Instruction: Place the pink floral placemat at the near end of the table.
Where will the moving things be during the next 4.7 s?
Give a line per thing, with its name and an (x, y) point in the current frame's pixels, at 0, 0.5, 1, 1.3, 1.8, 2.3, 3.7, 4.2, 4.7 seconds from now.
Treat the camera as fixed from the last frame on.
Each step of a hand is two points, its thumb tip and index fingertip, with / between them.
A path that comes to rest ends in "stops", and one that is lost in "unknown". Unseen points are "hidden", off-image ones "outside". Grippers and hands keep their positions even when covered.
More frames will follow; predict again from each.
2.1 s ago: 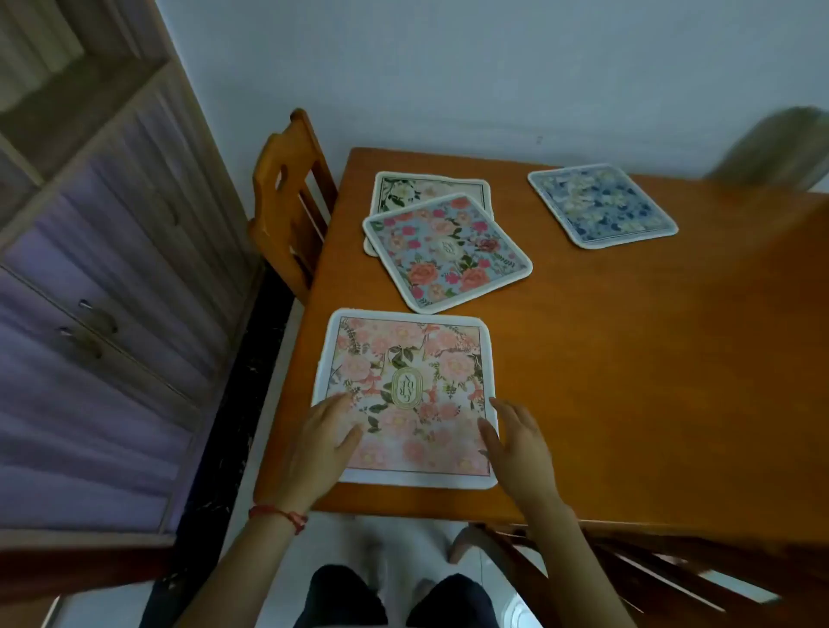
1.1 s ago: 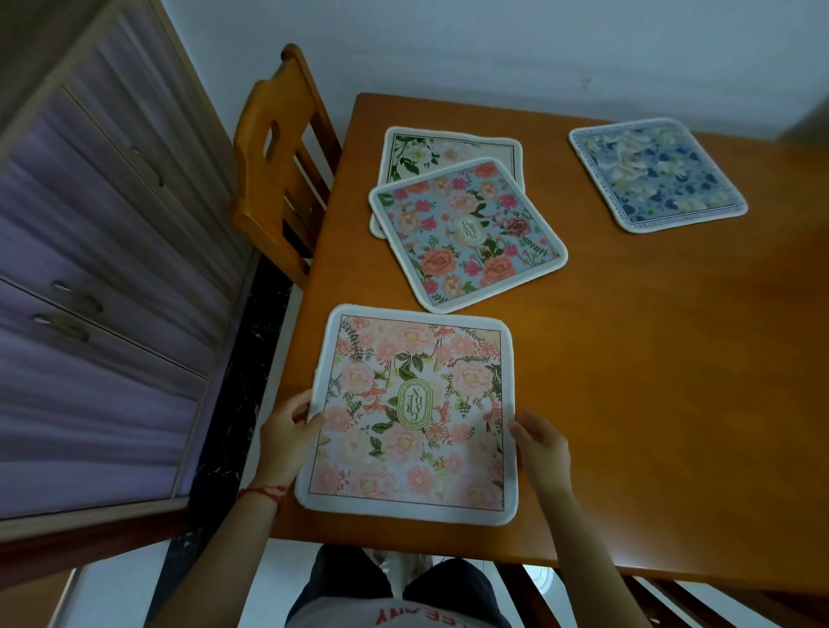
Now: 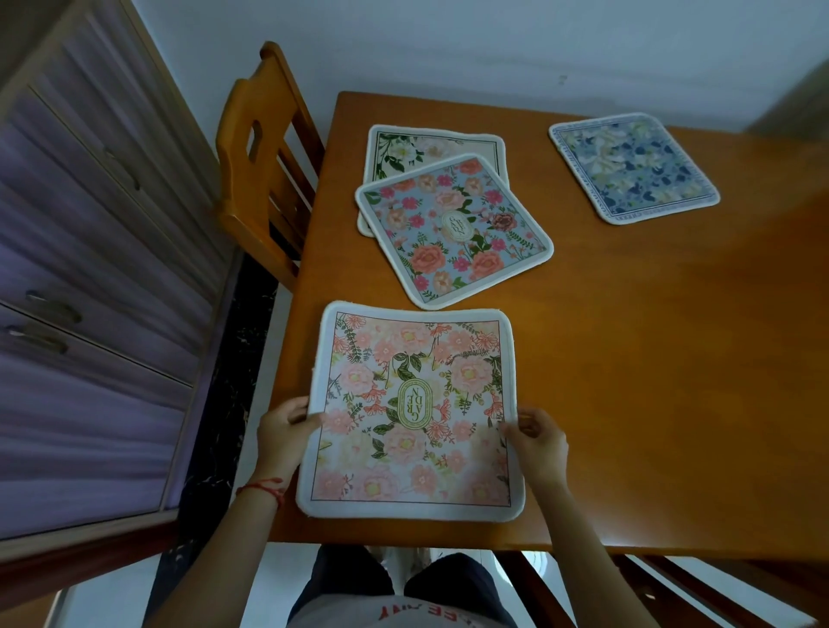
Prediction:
pink floral placemat: (413, 404) (429, 405) (479, 426) (531, 438) (588, 446) (653, 438) (639, 416) (632, 412) (632, 413)
left hand: (324, 416)/(321, 400) (333, 415)/(331, 396) (379, 438)/(373, 418) (431, 458)/(421, 436) (492, 461)/(481, 438) (566, 454)/(551, 433) (556, 427)/(539, 412) (550, 424)/(533, 407) (546, 424)/(529, 408)
right hand: (504, 422)/(509, 412) (527, 431)/(531, 421) (582, 446)/(586, 434) (635, 451)/(637, 438) (689, 466)/(692, 450) (747, 452)/(745, 438) (730, 435)/(727, 423) (723, 429)/(718, 420) (724, 430)/(717, 421)

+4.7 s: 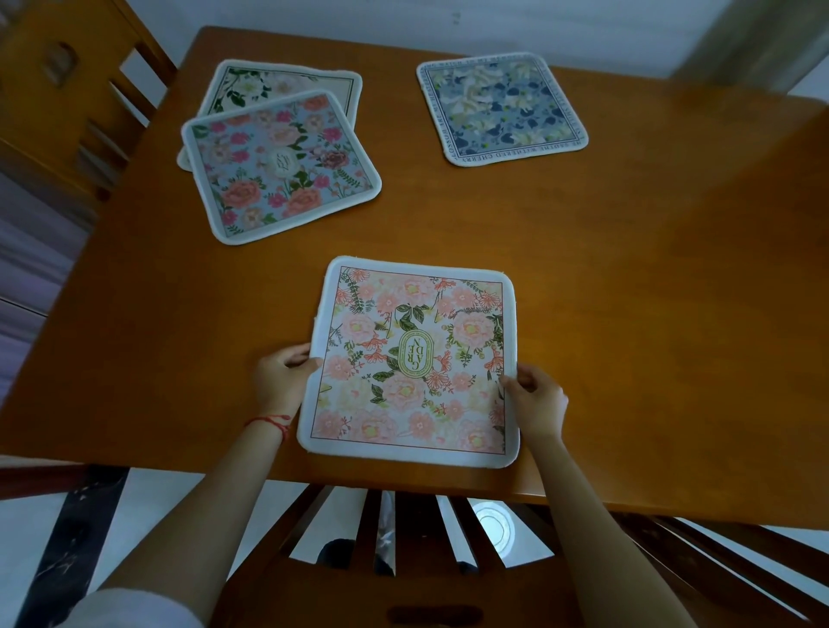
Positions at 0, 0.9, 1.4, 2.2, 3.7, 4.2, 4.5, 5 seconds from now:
pink floral placemat: (416, 354) (416, 353) (416, 353) (398, 348) stops
left hand: (319, 360)/(311, 344) (319, 359)/(313, 343) (318, 365)/(315, 350) (330, 426)/(315, 386) outside outside outside outside
right hand: (506, 374)/(508, 366) (509, 373)/(510, 363) (512, 379)/(512, 374) (452, 415)/(463, 379) outside outside outside outside

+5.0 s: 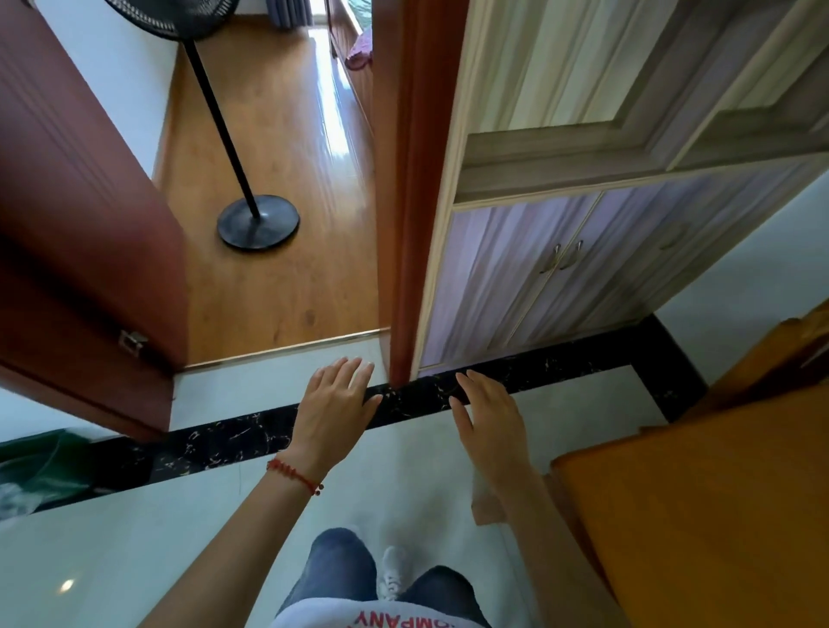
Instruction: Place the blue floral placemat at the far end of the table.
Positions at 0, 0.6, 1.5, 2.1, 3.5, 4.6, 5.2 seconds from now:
left hand: (370, 406)/(361, 373) (438, 306)/(431, 299) (643, 312)/(623, 309) (725, 284)/(725, 281) outside outside outside
right hand: (454, 396)/(458, 383) (499, 324)/(507, 323) (686, 358)/(692, 364) (770, 320)/(783, 331) outside outside outside

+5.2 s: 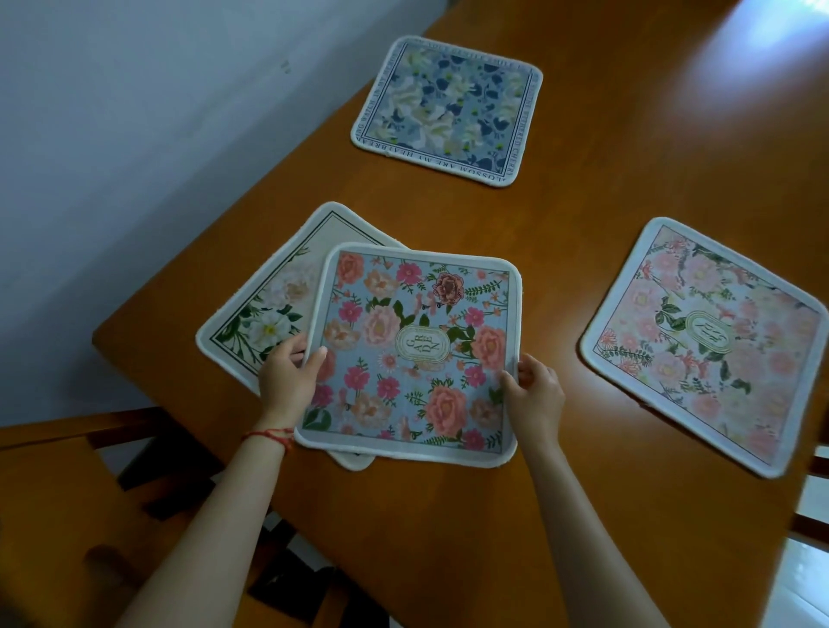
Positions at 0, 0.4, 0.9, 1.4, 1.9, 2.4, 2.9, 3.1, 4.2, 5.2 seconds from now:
light blue placemat with pink and coral roses: (421, 343) (424, 347) (427, 361) (453, 418) (561, 508) outside outside outside outside outside
left hand: (323, 344)/(308, 332) (325, 355)/(315, 345) (325, 363)/(315, 349) (346, 402)/(337, 385) (453, 472)/(442, 446) (609, 560)/(603, 535) outside outside outside outside
right hand: (502, 367)/(522, 351) (502, 371)/(508, 365) (512, 390)/(518, 385) (540, 469)/(548, 460) (654, 587)/(667, 589) outside outside outside outside outside

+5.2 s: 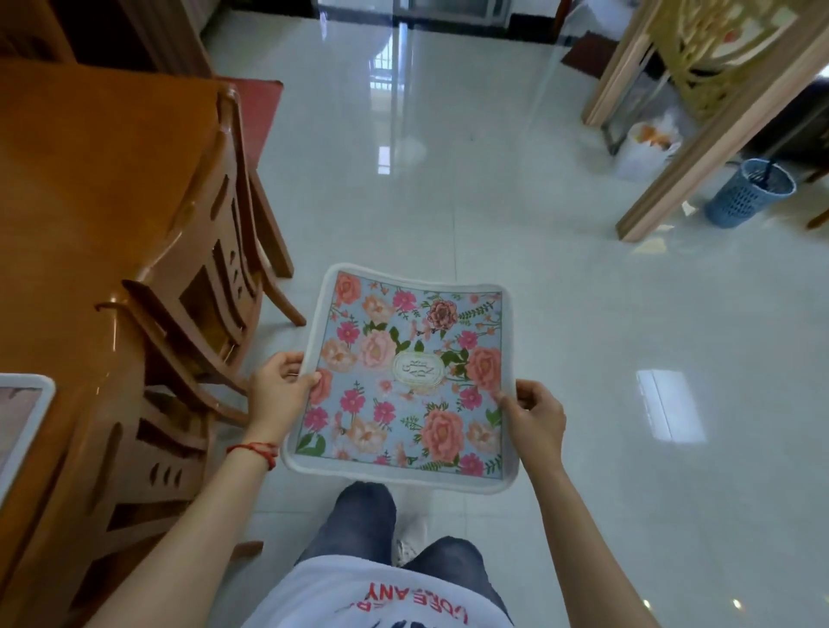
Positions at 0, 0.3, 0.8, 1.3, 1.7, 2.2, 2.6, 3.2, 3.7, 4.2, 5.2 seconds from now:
light blue placemat with pink and coral roses: (416, 369) (409, 288) (387, 196) (356, 150) (329, 145) (252, 152) (161, 155) (84, 168) (60, 192) (68, 220) (69, 233)
left hand: (320, 371)/(311, 359) (324, 283)/(316, 274) (310, 190)/(302, 187) (299, 165)/(290, 165) (285, 168)/(273, 170) (211, 183)/(194, 186) (106, 189)/(85, 187) (19, 197)/(0, 205) (1, 224)/outside (11, 253)/outside (15, 273)/(4, 286)
right hand: (499, 392)/(504, 386) (480, 293)/(485, 287) (452, 185)/(454, 179) (416, 112)/(415, 109) (386, 95)/(383, 92) (304, 90)/(300, 83) (212, 89)/(208, 84) (117, 94)/(117, 91) (86, 120)/(86, 117) (91, 155)/(90, 152) (94, 166)/(95, 167)

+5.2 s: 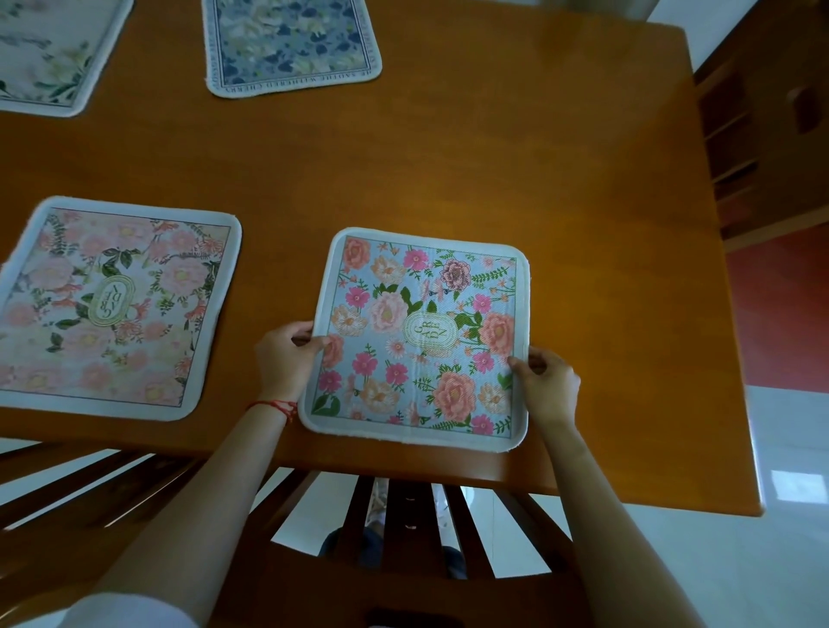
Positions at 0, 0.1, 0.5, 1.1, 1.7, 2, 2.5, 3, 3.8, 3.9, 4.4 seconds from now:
left hand: (328, 335)/(319, 323) (328, 335)/(319, 324) (328, 337)/(319, 326) (335, 341)/(323, 324) (333, 401)/(327, 376) (297, 469)/(271, 430) outside outside outside outside outside
right hand: (515, 356)/(519, 349) (515, 357)/(519, 351) (514, 358)/(520, 353) (512, 361)/(520, 358) (475, 404)/(485, 370) (446, 451)/(452, 407) (236, 556)/(238, 495) outside outside outside outside

